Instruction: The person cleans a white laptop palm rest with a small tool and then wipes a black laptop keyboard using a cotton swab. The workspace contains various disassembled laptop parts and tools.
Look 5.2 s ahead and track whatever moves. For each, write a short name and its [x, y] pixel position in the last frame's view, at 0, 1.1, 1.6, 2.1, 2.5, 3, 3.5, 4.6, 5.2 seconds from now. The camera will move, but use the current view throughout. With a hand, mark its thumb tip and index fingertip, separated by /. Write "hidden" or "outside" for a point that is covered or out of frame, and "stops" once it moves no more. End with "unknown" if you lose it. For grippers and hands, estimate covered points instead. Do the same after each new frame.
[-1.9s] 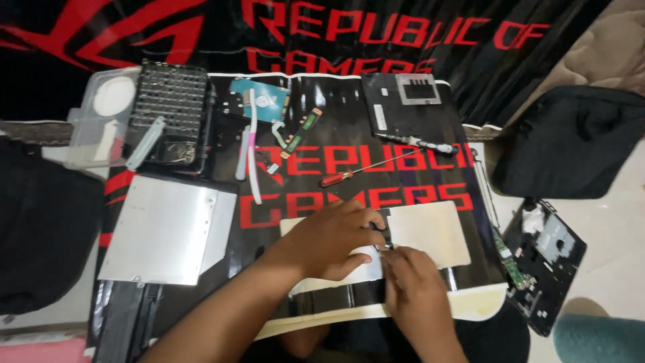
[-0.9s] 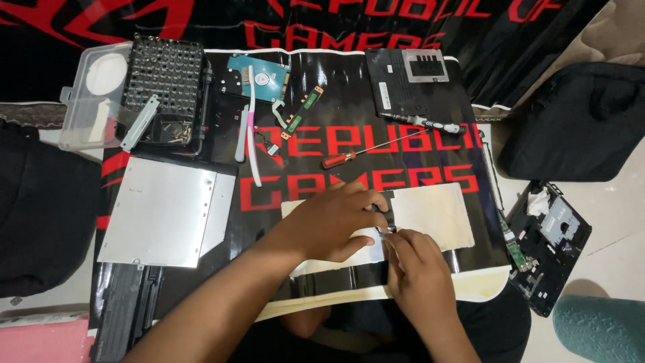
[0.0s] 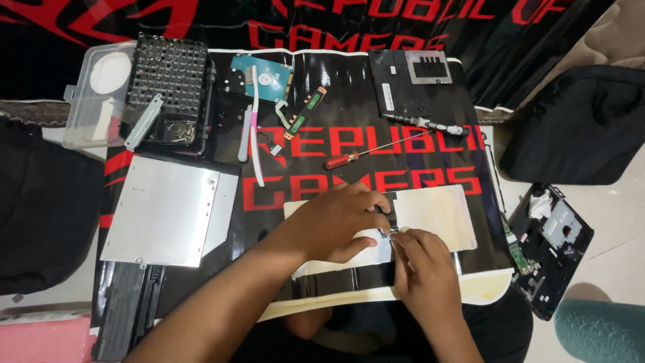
black laptop keyboard with white back: [381, 231] [384, 229] [382, 230] [382, 230] [381, 229] [382, 229] [379, 230] [382, 226] [395, 236]
crumpled white tissue: [391, 235] hidden [459, 327] [392, 235] [391, 233] [387, 234] [398, 234] hidden [401, 236]
left hand: [374, 244]/[383, 231] [373, 242]/[383, 229] [374, 243]/[384, 232] [376, 242]/[385, 231] [375, 242]/[382, 232] [373, 244]/[384, 229] [372, 245]/[383, 227] [378, 254]/[387, 235] [383, 279]/[397, 237]

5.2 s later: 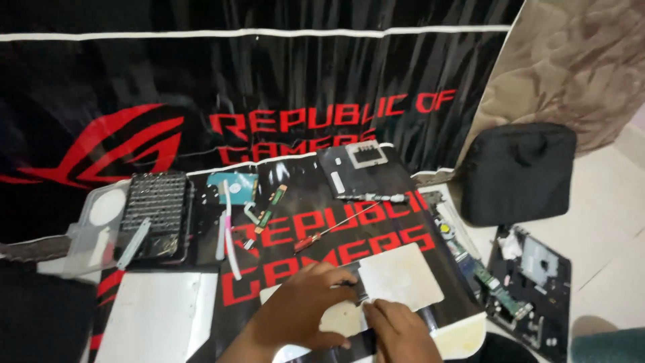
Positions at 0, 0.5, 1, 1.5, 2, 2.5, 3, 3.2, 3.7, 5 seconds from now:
black laptop keyboard with white back: [355, 302] [351, 301] [371, 309] [360, 297] [362, 307] [355, 303] [349, 303] [345, 305] [351, 296] [353, 293]
crumpled white tissue: [367, 302] [367, 307] [384, 296] [402, 285] [420, 274] [387, 250] [357, 227] [362, 225] [373, 217] [373, 217]
white and pink toothbrush: [228, 228] [228, 228] [228, 228] [228, 228] [228, 228] [228, 228] [228, 228] [228, 228] [225, 230] [396, 320]
left hand: [351, 346]/[356, 302] [346, 349]/[355, 303] [336, 346]/[357, 310] [329, 276]/[332, 263] outside/[309, 314] [315, 356]/[291, 306] [316, 356]/[294, 306] [304, 344]/[277, 304] [310, 353]/[274, 308] [311, 342]/[275, 294]
right hand: [375, 332]/[367, 304] [387, 335]/[364, 312] [440, 297]/[428, 270] [432, 262]/[432, 258] [436, 290]/[429, 284] [403, 292]/[390, 283] [378, 238]/[359, 230] [343, 235]/[339, 222] [225, 253]/[239, 244] [404, 359]/[400, 311]

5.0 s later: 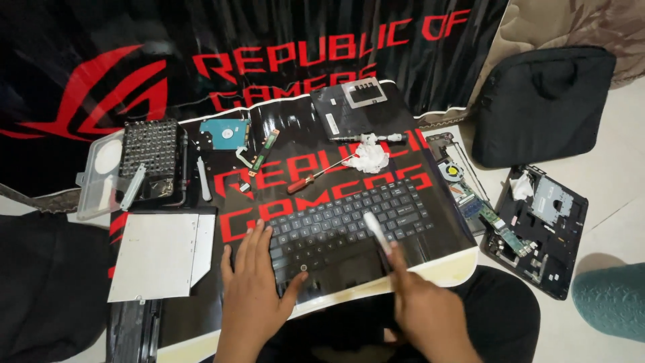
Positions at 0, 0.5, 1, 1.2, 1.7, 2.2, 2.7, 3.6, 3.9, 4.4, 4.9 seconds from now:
white and pink toothbrush: [389, 252] [414, 235] [418, 241] [416, 243] [416, 231] [405, 245] [389, 242] [362, 241] [331, 240] [395, 228] [340, 252]
left hand: [305, 271]/[270, 229] [304, 273]/[265, 229] [306, 270]/[263, 226] [306, 271]/[261, 228] [306, 273]/[258, 227] [308, 270]/[263, 225] [307, 271]/[257, 228] [306, 271]/[252, 225] stops
right hand: [397, 287]/[394, 246] [416, 266]/[413, 226] [426, 261]/[415, 230] [425, 258]/[416, 235] [429, 249]/[418, 226] [416, 269]/[404, 231] [401, 287]/[392, 234] [378, 286]/[364, 234] [350, 279]/[333, 233] [406, 266]/[398, 223] [357, 282]/[341, 248]

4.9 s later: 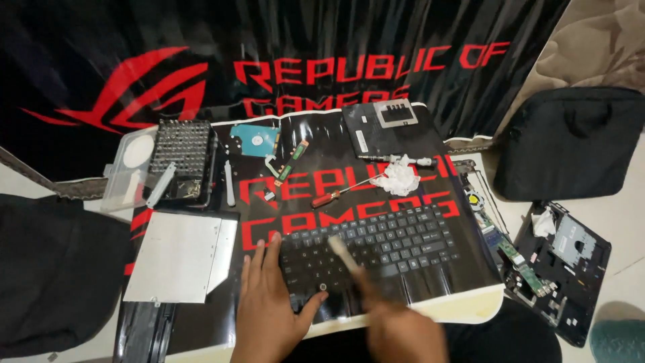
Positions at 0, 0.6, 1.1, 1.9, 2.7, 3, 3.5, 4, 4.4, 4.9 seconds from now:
white and pink toothbrush: [360, 275] [337, 278] [382, 261] [327, 296] [376, 279] [426, 276] [466, 277] [446, 276] [350, 289] [341, 265]
left hand: [325, 292]/[275, 237] [323, 292]/[289, 267] [326, 290]/[273, 233] [320, 295]/[276, 237] [301, 303]/[274, 238] [310, 299]/[276, 238] stops
right hand: [374, 307]/[360, 271] [358, 321]/[340, 274] [387, 306]/[385, 255] [349, 338]/[329, 294] [389, 320]/[378, 274] [428, 323]/[427, 272] [470, 319]/[467, 276] [455, 319]/[447, 273] [375, 331]/[353, 287] [367, 302]/[343, 262]

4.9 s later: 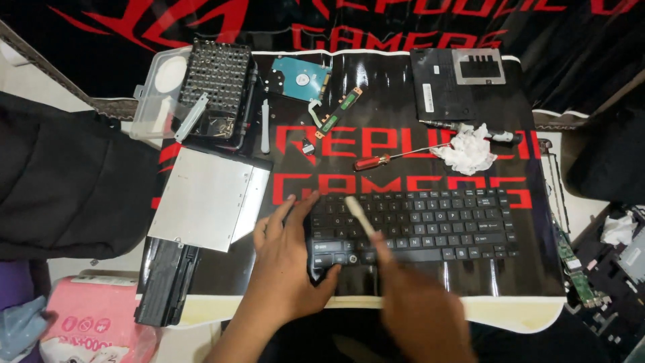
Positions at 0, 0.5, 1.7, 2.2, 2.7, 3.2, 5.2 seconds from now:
black laptop keyboard with white back: [411, 227] [410, 226] [413, 227] [430, 224] [430, 228] [430, 228] [414, 223]
white and pink toothbrush: [375, 238] [397, 237] [451, 277] [529, 217] [540, 234] [554, 246] [387, 258]
left hand: [337, 268]/[315, 199] [336, 267]/[314, 197] [353, 265]/[344, 186] [386, 266]/[383, 186] [389, 267]/[383, 190] [393, 265]/[374, 224] unknown
right hand: [396, 282]/[377, 235] [416, 271]/[401, 237] [460, 314]/[458, 277] [579, 240]/[534, 212] [578, 249]/[539, 225] [586, 261]/[553, 239] [417, 308]/[390, 261]

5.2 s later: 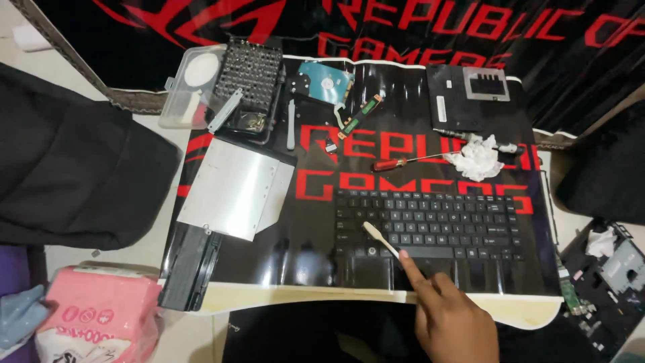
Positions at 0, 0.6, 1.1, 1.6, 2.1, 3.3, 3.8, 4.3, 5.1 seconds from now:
white and pink toothbrush: [400, 257] [380, 245] [379, 238] [408, 242] [481, 250] [641, 290] [495, 234] [500, 246] [477, 253]
right hand: [427, 306]/[403, 259] [402, 287]/[386, 247] [399, 286]/[381, 240] [422, 287]/[408, 246] [471, 297]/[478, 248] [631, 300]/[632, 265] [504, 279]/[497, 230] [498, 290]/[500, 247] [477, 292]/[481, 252]

